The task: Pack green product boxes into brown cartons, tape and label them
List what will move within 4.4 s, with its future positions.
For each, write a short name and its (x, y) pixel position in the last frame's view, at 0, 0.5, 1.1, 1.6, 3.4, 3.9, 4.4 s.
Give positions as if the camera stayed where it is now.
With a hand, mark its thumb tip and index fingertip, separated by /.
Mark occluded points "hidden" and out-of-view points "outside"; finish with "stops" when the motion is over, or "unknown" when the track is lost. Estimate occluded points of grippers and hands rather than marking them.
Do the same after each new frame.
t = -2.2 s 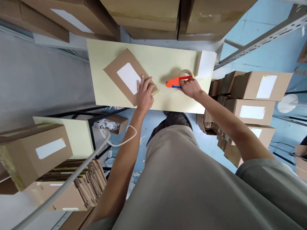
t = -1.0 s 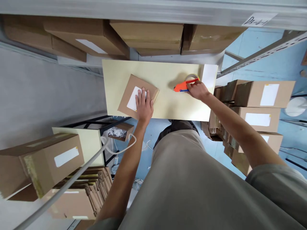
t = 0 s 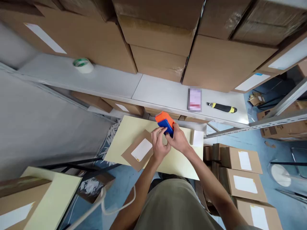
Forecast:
small sealed brown carton: (140, 151) (140, 151) (147, 147) (147, 148) (181, 158) (171, 148) (174, 147)
orange and blue tape dispenser: (166, 123) (160, 91) stops
left hand: (168, 136)/(167, 127) (160, 125)/(156, 115) (152, 147)/(148, 141) (150, 130)/(143, 130) (168, 156)/(170, 150) (162, 153)/(161, 145) (178, 145)/(179, 140)
right hand: (166, 132)/(168, 126) (163, 102)/(161, 91) (165, 143)/(161, 143) (167, 140)/(161, 145) (191, 164)/(186, 156) (184, 166)/(182, 150) (194, 137)/(194, 130)

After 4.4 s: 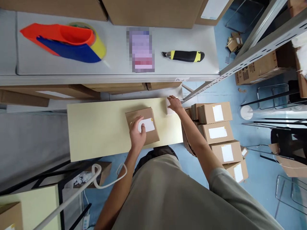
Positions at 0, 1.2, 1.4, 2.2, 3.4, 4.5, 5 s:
white adhesive label: hidden hidden hidden hidden hidden (152, 148) (141, 161)
left hand: (142, 124)/(143, 117) (167, 120)/(167, 111) (167, 122)/(166, 113) (167, 115)/(166, 107) (174, 111)/(169, 99) (141, 168)/(143, 168) (130, 186)/(133, 182)
right hand: (167, 106)/(166, 99) (170, 115)/(167, 104) (172, 114)/(167, 108) (172, 104)/(171, 106) (185, 82)/(185, 85) (161, 135)/(166, 132) (149, 148)/(153, 141)

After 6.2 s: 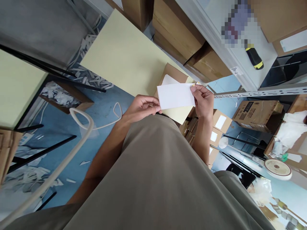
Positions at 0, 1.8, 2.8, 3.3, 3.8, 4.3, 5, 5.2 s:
white adhesive label: (176, 96) (194, 92) (177, 83) (173, 95) (167, 91) (171, 86) stops
left hand: (166, 109)/(160, 110) outside/(92, 5) (173, 84)/(166, 85) (168, 94)/(162, 94) (163, 85)/(157, 86) (166, 79)/(161, 81) stops
right hand: (192, 87)/(188, 88) (199, 95)/(195, 100) (173, 97)/(171, 99) (182, 98)/(180, 100) (178, 94)/(176, 98) (181, 87)/(178, 94) (179, 89)/(177, 93) (178, 90)/(177, 93)

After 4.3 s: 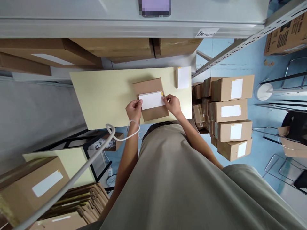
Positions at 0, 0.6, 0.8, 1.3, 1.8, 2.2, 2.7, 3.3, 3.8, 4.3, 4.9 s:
right hand: (161, 95)/(164, 101) (162, 95)/(163, 99) (162, 96)/(163, 99) (161, 94)/(165, 94) (150, 113)/(153, 97) (143, 112)/(145, 95) (144, 116)/(144, 100) (145, 113)/(142, 100) (146, 113)/(142, 100) (146, 109)/(142, 97) (144, 106)/(141, 97)

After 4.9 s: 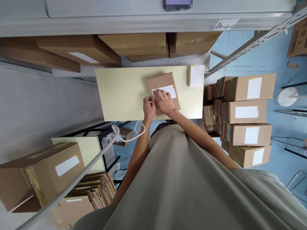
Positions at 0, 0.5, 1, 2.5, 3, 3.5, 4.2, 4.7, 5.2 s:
small sealed brown carton: (163, 93) (163, 95) (167, 100) (267, 124) (305, 93) (293, 87) (292, 118) hidden hidden
white adhesive label: (165, 93) (164, 95) (165, 96) (286, 129) outside (302, 85) (302, 114) hidden hidden
left hand: (152, 97)/(152, 98) (154, 103)/(152, 101) (163, 109)/(159, 107) (229, 123)/(224, 117) (257, 97)/(259, 87) (249, 102)/(248, 88) (185, 124)/(184, 116) (107, 172)/(102, 167) (88, 198)/(86, 197)
right hand: (156, 100)/(153, 91) (171, 104)/(176, 95) (182, 104)/(182, 98) (269, 129)/(265, 118) (306, 98)/(301, 91) (297, 92)/(286, 89) (202, 124)/(204, 106) (104, 168)/(101, 149) (78, 203)/(76, 188)

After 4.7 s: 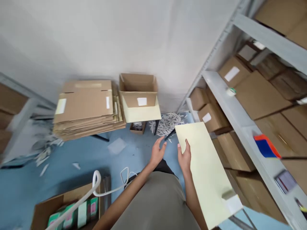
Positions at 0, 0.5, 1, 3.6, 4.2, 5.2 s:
green product box: hidden hidden hidden (78, 218) (125, 163) (204, 145)
left hand: (165, 142)/(165, 137) (130, 124)/(128, 121) (84, 169)/(77, 167) unknown
right hand: (179, 145)/(185, 139) (134, 120)/(139, 115) (80, 166)/(83, 155) (74, 207)/(82, 199) (123, 155)/(130, 148) (215, 144)/(215, 141)

